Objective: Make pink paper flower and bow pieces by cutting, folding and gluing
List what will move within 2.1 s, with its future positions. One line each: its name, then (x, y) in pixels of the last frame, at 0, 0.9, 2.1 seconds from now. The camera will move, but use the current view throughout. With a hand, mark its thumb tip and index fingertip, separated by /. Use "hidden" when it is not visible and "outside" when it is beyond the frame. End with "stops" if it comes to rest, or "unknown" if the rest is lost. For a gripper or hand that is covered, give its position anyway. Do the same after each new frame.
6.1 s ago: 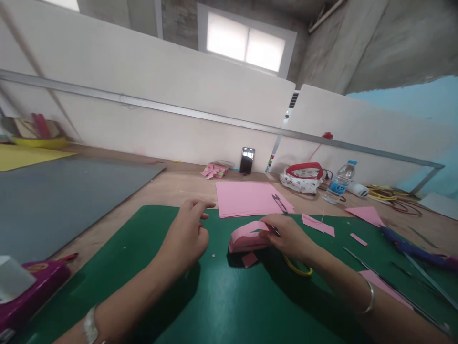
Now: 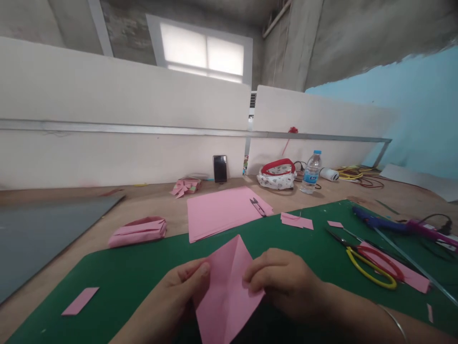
pink origami paper square: (227, 290) (227, 319) (234, 315)
right hand: (259, 288)/(253, 304) (263, 283)/(254, 297) (249, 298)/(264, 309)

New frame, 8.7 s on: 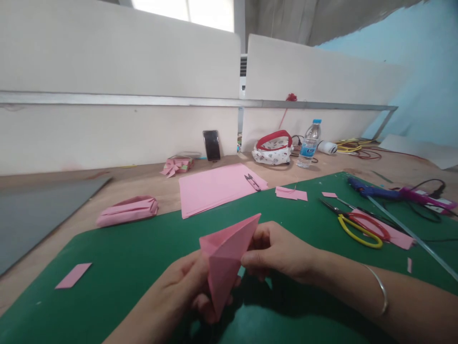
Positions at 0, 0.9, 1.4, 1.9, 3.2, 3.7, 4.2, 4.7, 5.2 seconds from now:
pink origami paper square: (226, 260) (230, 273) (221, 255) (220, 256) (229, 268) (233, 275) (228, 286) (228, 290) (232, 314)
left hand: (226, 255)/(235, 273) (229, 265)/(233, 255) (214, 265)/(218, 254) unknown
right hand: (241, 266)/(236, 264) (251, 259)/(239, 255) (267, 241)/(238, 217) (263, 245)/(231, 224) (247, 247)/(252, 251) (249, 252)/(238, 245) (238, 258)/(241, 267) (235, 262)/(243, 271) (234, 317)/(249, 318)

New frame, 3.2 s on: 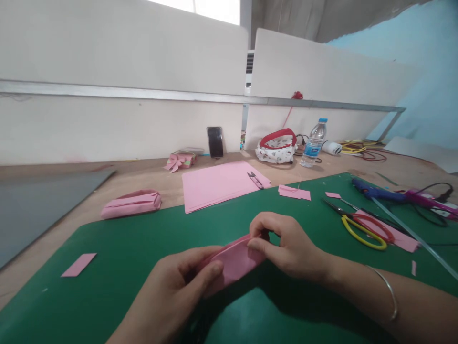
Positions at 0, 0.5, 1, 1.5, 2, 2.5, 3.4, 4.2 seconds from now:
pink origami paper square: (233, 263) (237, 270) (232, 280) (232, 285) (236, 308) (239, 299) (202, 248) (227, 251)
left hand: (231, 261)/(238, 252) (232, 272)/(225, 298) (234, 268)/(228, 298) (241, 266)/(234, 302) (245, 276)/(249, 319) unknown
right hand: (252, 243)/(256, 247) (253, 248)/(242, 241) (241, 253)/(245, 262) (239, 257)/(247, 266) (238, 311)/(252, 312) (242, 290)/(261, 301) (247, 242)/(252, 258) (245, 250)/(248, 251)

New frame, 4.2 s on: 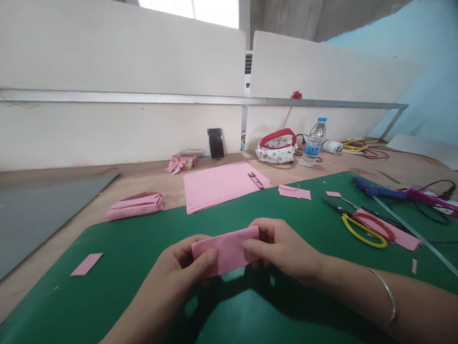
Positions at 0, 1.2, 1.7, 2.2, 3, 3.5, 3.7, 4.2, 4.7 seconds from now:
pink origami paper square: (227, 250) (232, 271) (232, 272) (234, 251) (235, 256) (238, 258) (233, 257) (230, 260) (239, 259)
right hand: (245, 248)/(247, 250) (242, 274)/(231, 272) (239, 288)/(223, 280) (240, 259)/(238, 264) (240, 260)/(243, 247) (237, 274)/(249, 265) (240, 263)/(246, 268) (238, 272)/(247, 278) (236, 278)/(232, 267)

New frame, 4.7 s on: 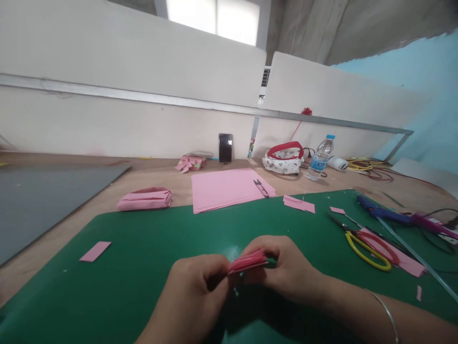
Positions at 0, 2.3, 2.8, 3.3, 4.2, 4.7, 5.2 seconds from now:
pink origami paper square: (247, 262) (239, 251) (231, 260) (236, 264) (241, 260) (241, 261) (238, 252)
left hand: (236, 270)/(230, 299) (238, 254)/(235, 273) (246, 272)/(235, 287) (252, 277)/(241, 295) (238, 284)/(245, 290) (241, 285)/(242, 294) (221, 255)/(228, 253)
right hand: (243, 281)/(239, 270) (256, 255)/(256, 260) (243, 287)/(251, 281) (248, 276)/(252, 271) (266, 276)/(248, 280) (267, 266)/(257, 263) (255, 261)/(254, 270)

